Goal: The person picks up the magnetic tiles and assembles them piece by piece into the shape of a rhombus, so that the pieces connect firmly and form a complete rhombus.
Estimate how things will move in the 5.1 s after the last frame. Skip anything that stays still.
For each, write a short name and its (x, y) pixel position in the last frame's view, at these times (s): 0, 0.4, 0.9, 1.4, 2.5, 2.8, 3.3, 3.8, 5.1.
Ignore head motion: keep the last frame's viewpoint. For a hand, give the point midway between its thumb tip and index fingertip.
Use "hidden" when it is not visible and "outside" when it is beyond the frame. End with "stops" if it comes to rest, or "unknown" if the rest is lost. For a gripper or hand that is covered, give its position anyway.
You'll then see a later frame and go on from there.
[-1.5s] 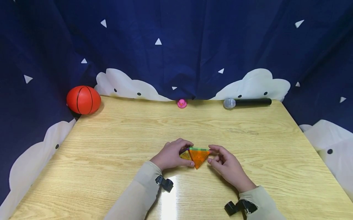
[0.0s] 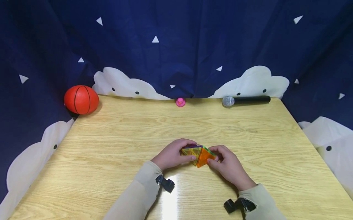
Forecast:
left hand: (198, 151) (199, 151) (202, 153) (204, 151) (205, 151) (203, 147) (203, 148) (200, 154) (204, 153)
right hand: (209, 155) (207, 157) (208, 157) (205, 152) (207, 149) (209, 149) (209, 150) (208, 155) (209, 154)

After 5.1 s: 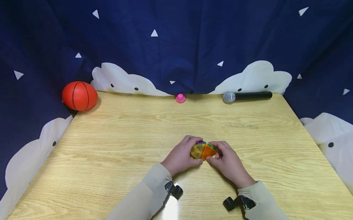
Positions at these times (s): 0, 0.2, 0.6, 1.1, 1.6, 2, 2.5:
colorful magnetic triangle tile assembly: (204, 150) (204, 150) (204, 150) (202, 150) (197, 141) (192, 134) hidden
left hand: (204, 150) (204, 150) (204, 149) (202, 148) (192, 139) (186, 132) unknown
right hand: (209, 151) (209, 151) (214, 151) (215, 149) (211, 144) (206, 135) unknown

